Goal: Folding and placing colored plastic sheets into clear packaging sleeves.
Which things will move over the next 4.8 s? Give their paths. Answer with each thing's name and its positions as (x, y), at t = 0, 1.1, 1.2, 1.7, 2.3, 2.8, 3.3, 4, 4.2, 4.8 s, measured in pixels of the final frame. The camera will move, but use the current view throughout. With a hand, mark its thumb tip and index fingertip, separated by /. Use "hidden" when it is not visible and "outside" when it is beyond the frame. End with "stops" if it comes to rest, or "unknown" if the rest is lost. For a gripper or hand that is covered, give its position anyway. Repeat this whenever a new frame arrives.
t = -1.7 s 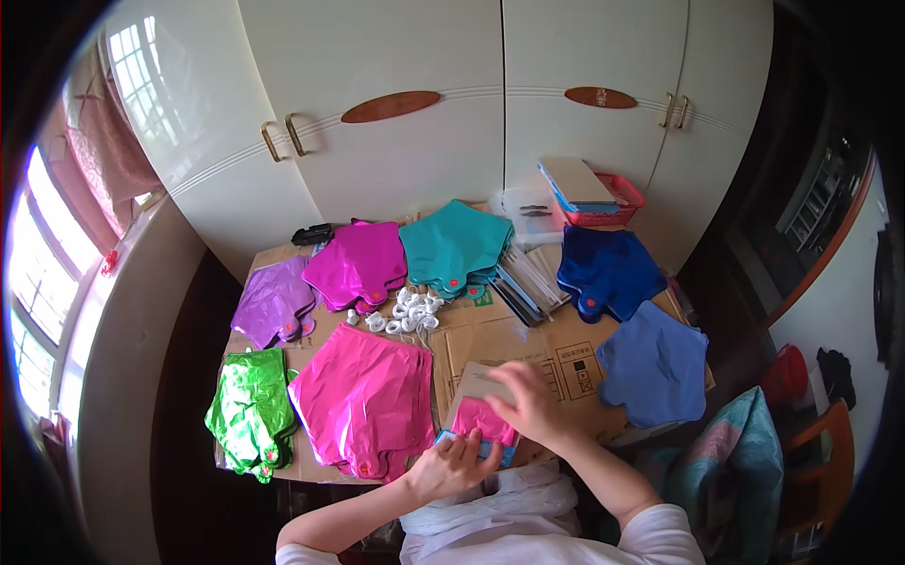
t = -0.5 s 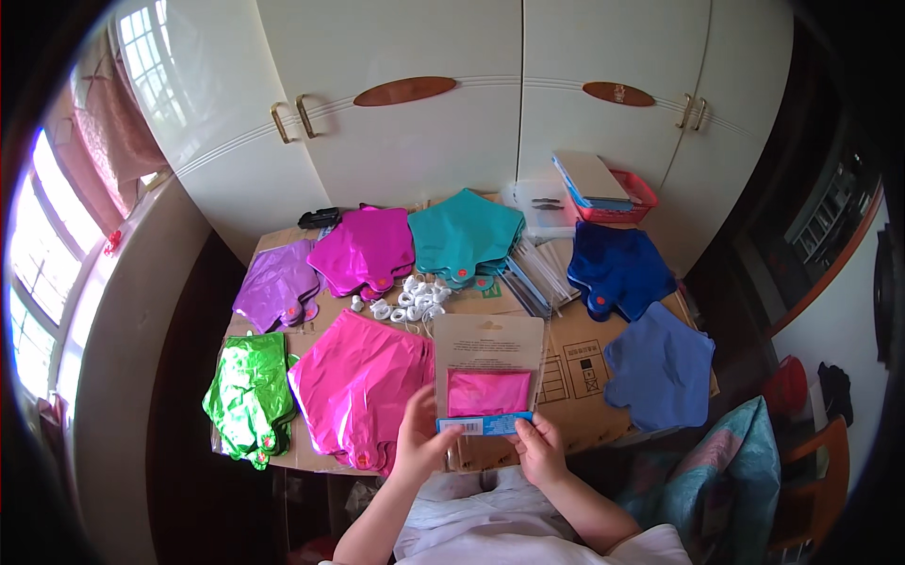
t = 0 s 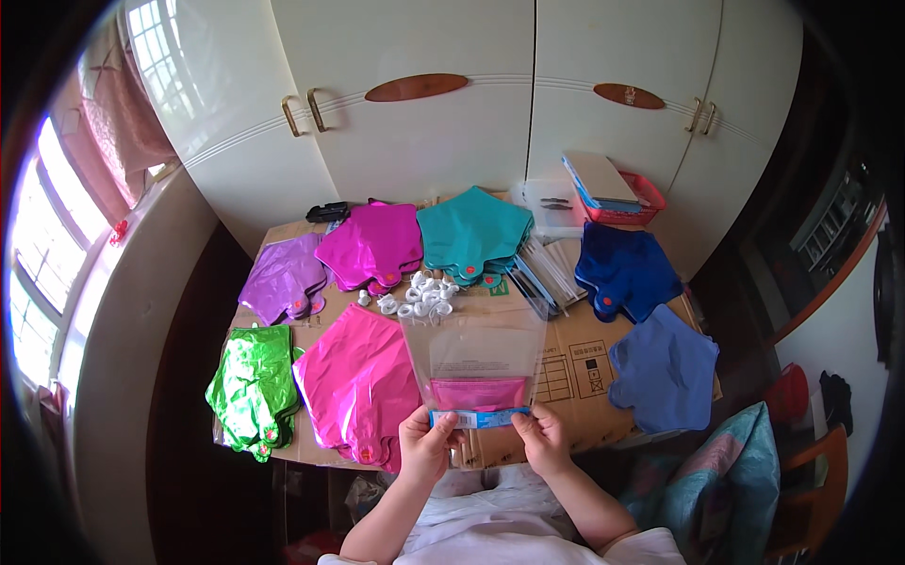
clear sleeve with card and folded pink sheets: (477, 376) (467, 371) (464, 366) (475, 364) (460, 412) (463, 426) (465, 422) (489, 376) stops
left hand: (449, 411)/(452, 410) (459, 415)/(457, 410) (457, 412)/(456, 409) (460, 425)/(459, 412) (428, 450)/(433, 445) (422, 459)/(428, 456) (427, 455)/(426, 448) (486, 446)/(491, 416) (490, 446)/(496, 415) (477, 428)/(482, 409)
right hand: (513, 415)/(508, 418) (507, 410)/(503, 411) (505, 411)/(501, 410) (501, 411)/(506, 405) (544, 377)/(535, 359) (528, 411)/(521, 396) (524, 407)/(516, 393) (511, 333)/(506, 319) (510, 321)/(507, 315) (581, 293)/(583, 290)

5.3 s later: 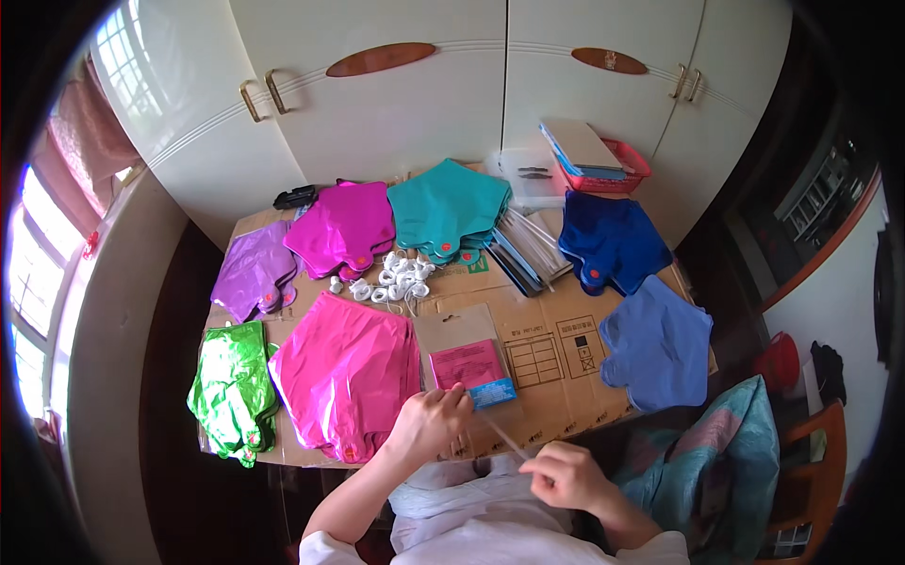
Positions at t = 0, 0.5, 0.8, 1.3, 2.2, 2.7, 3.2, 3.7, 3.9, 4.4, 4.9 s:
clear sleeve with card and folded pink sheets: (464, 359) (465, 362) (463, 362) (462, 363) (456, 364) (458, 368) (456, 368) (463, 395) stops
thin white straw: (502, 434) (509, 427) (507, 395) (499, 355) hidden hidden hidden hidden hidden hidden hidden
left hand: (457, 415)/(459, 405) (461, 422)/(462, 413) (463, 425)/(466, 412) (459, 429)/(464, 411) (480, 417)/(455, 371) (504, 428)/(501, 422) (500, 434)/(498, 429) (383, 468)/(378, 463) (430, 478)/(443, 459) (443, 460)/(446, 452) (444, 443)/(432, 444)
right hand: (535, 472)/(527, 469) (513, 465)/(513, 455) (509, 438)/(509, 424) (506, 401)/(501, 365) (472, 385)/(460, 354) (474, 382)/(460, 356) (472, 384)/(456, 357) (485, 413)/(469, 390) (504, 435)/(508, 423) (515, 453)/(512, 430) (502, 430)/(513, 395)

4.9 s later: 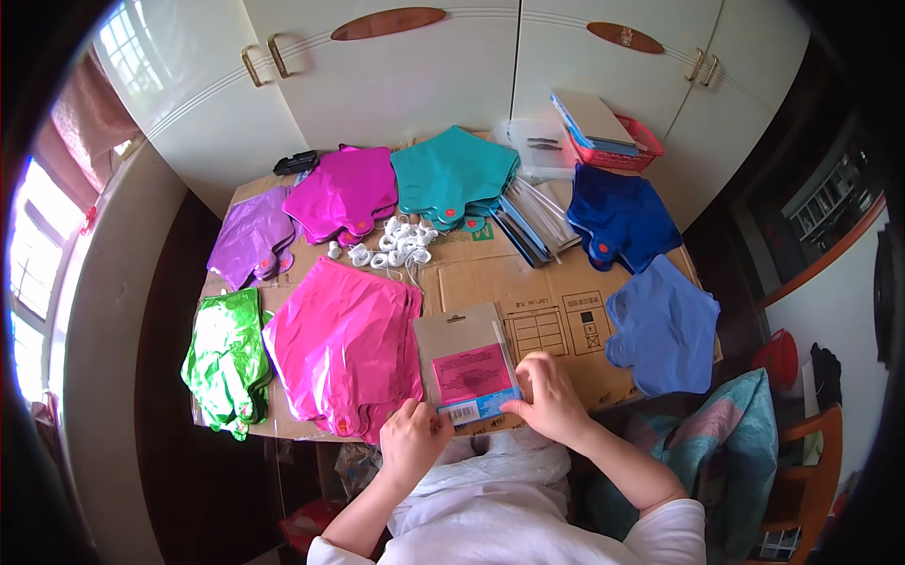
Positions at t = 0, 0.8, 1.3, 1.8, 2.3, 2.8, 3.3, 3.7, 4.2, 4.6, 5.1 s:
clear sleeve with card and folded pink sheets: (467, 367) (471, 366) (708, 400) hidden hidden hidden hidden hidden hidden hidden hidden
pink star-shaped foil sheet: (345, 336) (345, 336) (345, 336) (345, 336) (348, 331) (354, 328) (353, 329) (347, 328) (347, 332) (353, 325) (341, 313)
left hand: (442, 417)/(431, 417) (425, 404)/(432, 400) (419, 385)/(446, 387) (431, 452)/(445, 453) (353, 470)/(352, 467) (346, 459)/(343, 465) (324, 442)/(320, 432) (323, 465)/(322, 463) (368, 471)/(372, 474) (286, 456)/(284, 453) (333, 408)/(312, 367)
right hand: (503, 406)/(517, 370) (517, 413)/(504, 414) (666, 430)/(669, 410) (630, 424)/(624, 395) (328, 409)/(319, 383) (319, 395)/(323, 389) (318, 391)/(328, 386) (320, 396)/(330, 392) (323, 394)/(331, 389) (332, 373)/(337, 367) (348, 321)/(349, 316)

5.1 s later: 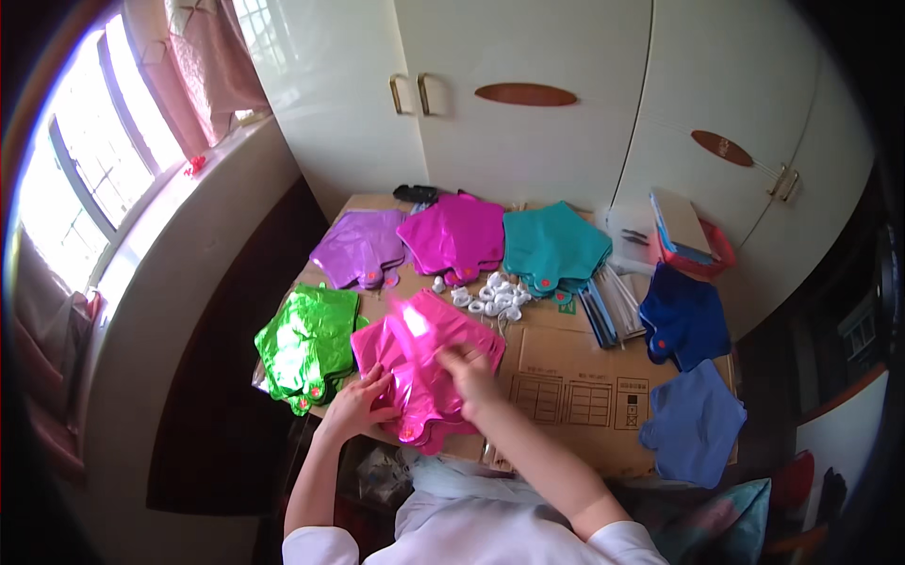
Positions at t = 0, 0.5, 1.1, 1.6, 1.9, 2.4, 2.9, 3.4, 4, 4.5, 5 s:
pink star-shaped foil sheet: (431, 339) (648, 337) (574, 393) (585, 394) (583, 393) (578, 404) (578, 404) (578, 404) (578, 404) (558, 403) (561, 399)
bundle of white plastic strips: (481, 484) (481, 484) (481, 484) (481, 484) (481, 484) (469, 500) (498, 510) (521, 508) (494, 501) (559, 486) (559, 486)
left hand: (395, 415)/(388, 375) (377, 430)/(369, 416) (427, 462)/(423, 448) (407, 454)/(404, 446) (369, 490)/(354, 478) (429, 483)/(428, 468) (403, 497)/(407, 480) (370, 474)/(369, 454) (400, 503)/(405, 478) (536, 460)/(556, 418) (554, 442)/(570, 394)
right hand: (439, 348)/(440, 344) (601, 437)/(607, 427) (538, 449)/(535, 440) (545, 451)/(540, 437) (531, 444)/(534, 426) (509, 521)/(497, 488) (596, 514)/(589, 484) (633, 523)/(635, 499) (561, 528)/(568, 501) (534, 472)/(543, 437) (600, 342)/(609, 344)

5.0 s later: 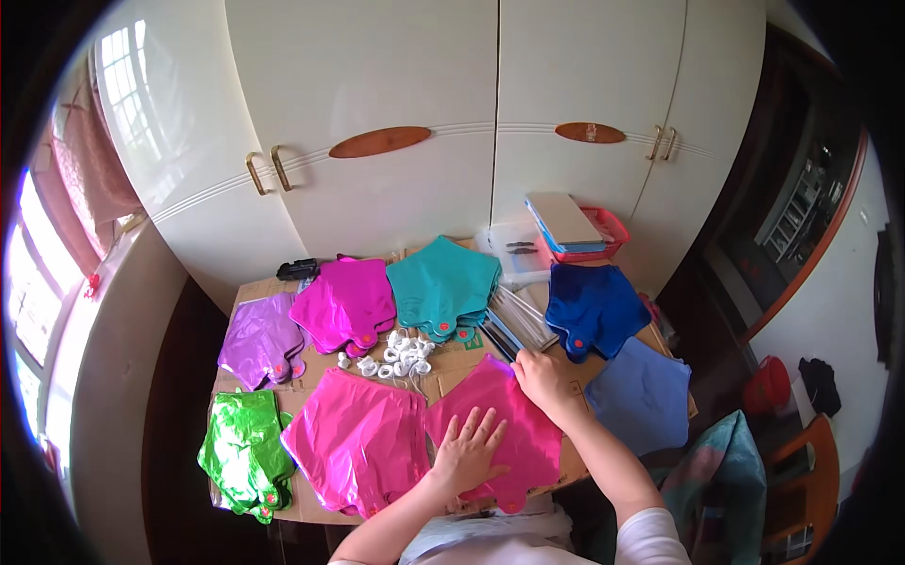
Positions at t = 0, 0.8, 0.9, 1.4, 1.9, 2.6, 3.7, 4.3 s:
light blue star-shaped foil sheet: (641, 395) (642, 394) (644, 394) (647, 394) (712, 403) (647, 280) (595, 296) hidden
dark blue star-shaped foil sheet: (595, 307) (595, 307) (595, 307) (595, 307) (595, 307) (595, 307) (603, 308) (689, 291)
left hand: (507, 467)/(503, 420) (546, 392)/(560, 374) (560, 386)/(571, 370) (581, 411)/(601, 391) (587, 406)/(592, 401) (581, 398)/(591, 384) (541, 334)/(550, 308) (546, 341)/(561, 326)
right hand: (513, 363)/(522, 362) (593, 393)/(597, 398) (594, 392)/(600, 396) (606, 392)/(612, 399) (756, 396)/(748, 400) (585, 298)/(582, 297) (560, 310)/(565, 313) (724, 278)/(721, 277)

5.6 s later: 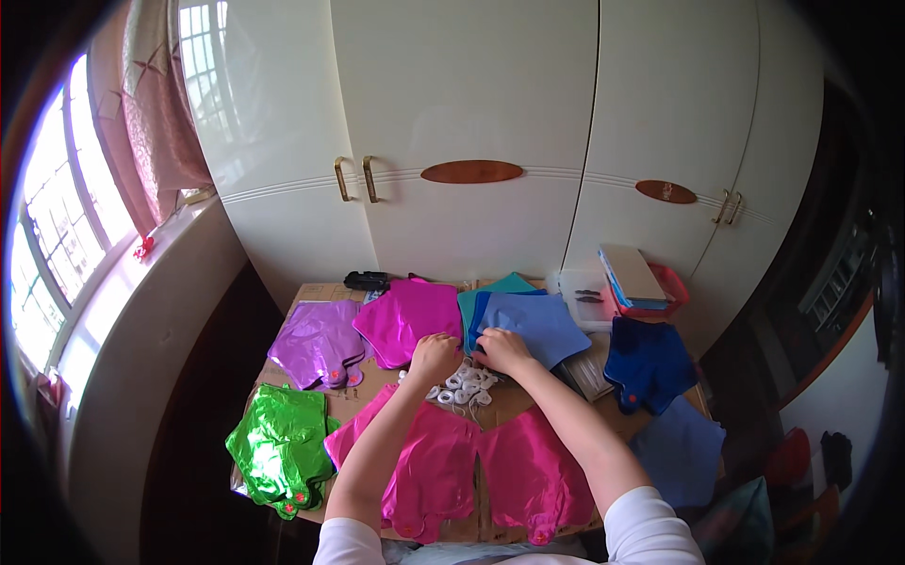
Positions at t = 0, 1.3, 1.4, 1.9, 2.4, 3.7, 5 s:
light blue star-shaped foil sheet: (537, 325) hidden hidden (446, 291) (440, 314) (354, 310) (352, 326)
dark blue star-shaped foil sheet: (482, 314) (571, 325) (599, 292) (395, 285) (372, 323) (301, 300) (291, 336)
teal star-shaped foil sheet: (498, 294) (542, 284) (578, 257) (419, 265) (403, 295) (327, 276) (322, 308)
magenta star-shaped foil sheet: (409, 318) (409, 318) (409, 318) (409, 318) (379, 317) (378, 281) (297, 346)
lavender star-shaped foil sheet: (318, 340) (318, 340) (318, 340) (318, 340) (318, 340) (318, 340) (300, 344)
left hand: (461, 352)/(454, 346) (485, 353)/(492, 339) (487, 353)/(496, 338) (392, 342)/(389, 339) (381, 359)/(377, 354) (308, 373)/(302, 367) (311, 375)/(309, 366)
right hand: (479, 348)/(483, 348) (564, 271)/(566, 271) (600, 234)/(605, 229) (414, 327)/(416, 327) (402, 350)/(410, 346) (326, 347)/(328, 348) (316, 358)/(323, 356)

